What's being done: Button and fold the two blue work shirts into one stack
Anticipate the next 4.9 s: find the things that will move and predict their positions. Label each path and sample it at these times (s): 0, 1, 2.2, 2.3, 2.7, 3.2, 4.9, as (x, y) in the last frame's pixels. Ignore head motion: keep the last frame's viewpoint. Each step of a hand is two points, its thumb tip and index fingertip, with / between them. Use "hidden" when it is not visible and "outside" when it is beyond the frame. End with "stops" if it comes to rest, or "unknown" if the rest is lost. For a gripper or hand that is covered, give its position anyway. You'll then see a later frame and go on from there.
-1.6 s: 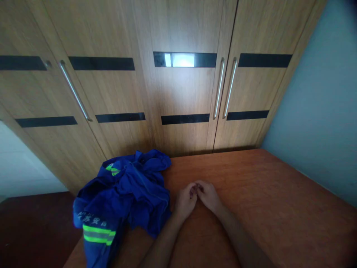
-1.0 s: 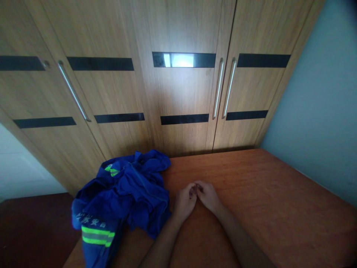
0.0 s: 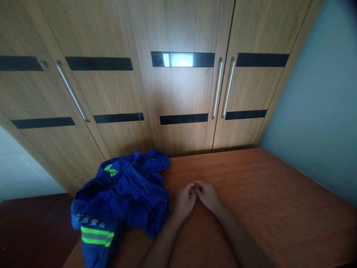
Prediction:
blue work shirt with reflective stripes: (138, 190) (138, 190) (138, 190) (138, 190) (138, 190) (138, 190) (201, 222)
left hand: (193, 193)/(197, 187) (193, 194)/(197, 188) (193, 194)/(198, 188) (193, 194)/(197, 188) (193, 194)/(198, 189) (187, 185)/(192, 172) (208, 188)/(202, 163)
right hand: (196, 187)/(191, 188) (196, 187)/(191, 189) (197, 188)/(191, 188) (196, 187)/(191, 188) (196, 187)/(191, 188) (199, 185)/(193, 183) (213, 176)/(213, 162)

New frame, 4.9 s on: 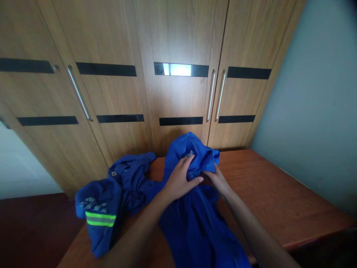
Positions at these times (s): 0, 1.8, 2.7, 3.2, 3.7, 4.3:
blue work shirt with reflective stripes: (192, 205) (191, 208) (200, 206) (200, 198) (189, 193) (188, 198)
right hand: (205, 169)/(205, 158) (238, 156)/(233, 154) (223, 190)/(222, 187) (215, 138)/(215, 138) (191, 140)/(192, 138) (231, 195)/(228, 190)

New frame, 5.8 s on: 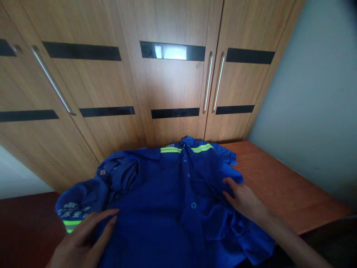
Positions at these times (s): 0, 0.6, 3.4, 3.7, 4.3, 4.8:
right hand: (226, 190)/(223, 182) (204, 183)/(201, 177) (205, 214)/(206, 215) (206, 212)/(204, 210) (195, 215)/(197, 219) (195, 212)/(193, 217)

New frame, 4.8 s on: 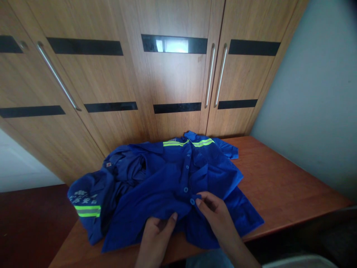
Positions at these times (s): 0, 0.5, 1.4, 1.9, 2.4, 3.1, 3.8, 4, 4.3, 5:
left hand: (179, 212)/(178, 214) (188, 206)/(188, 206) (191, 205)/(189, 205) (188, 214)/(190, 215) (189, 209)/(189, 210) (192, 205)/(191, 210) (190, 207)/(190, 212) (189, 208)/(190, 214) (186, 208)/(187, 214) (183, 214)/(187, 220)
right hand: (196, 199)/(194, 203) (190, 207)/(190, 210) (196, 198)/(193, 202) (197, 202)/(190, 201) (196, 202)/(189, 199) (197, 201)/(189, 203) (195, 201)/(190, 204) (195, 202)/(189, 204) (194, 204)/(189, 209) (195, 214)/(188, 218)

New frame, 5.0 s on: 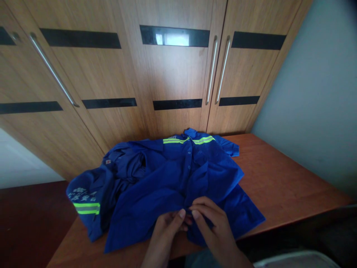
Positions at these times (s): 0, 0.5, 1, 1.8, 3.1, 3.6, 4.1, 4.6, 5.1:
left hand: (183, 212)/(187, 218) (191, 211)/(190, 218) (188, 211)/(189, 218) unknown
right hand: (195, 211)/(188, 215) (199, 212)/(193, 210) (196, 213)/(193, 213) (188, 194)/(190, 181) (203, 193)/(197, 190) (191, 194)/(191, 194) (201, 197)/(194, 188) stops

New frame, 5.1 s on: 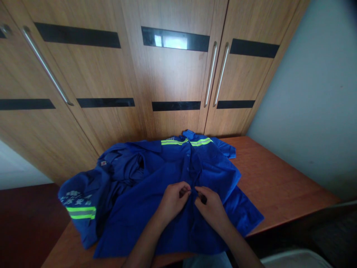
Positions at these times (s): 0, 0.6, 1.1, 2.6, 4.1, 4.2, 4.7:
left hand: (189, 192)/(193, 193) (187, 191)/(191, 192) (191, 188)/(190, 191) (188, 187)/(190, 189) (188, 170)/(190, 171) (187, 172)/(188, 173) (186, 165)/(187, 166)
right hand: (199, 198)/(191, 191) (195, 199)/(189, 188) (193, 201)/(186, 196) (194, 184)/(192, 189) (196, 167)/(199, 162) (197, 170)/(201, 163) (196, 170)/(194, 169)

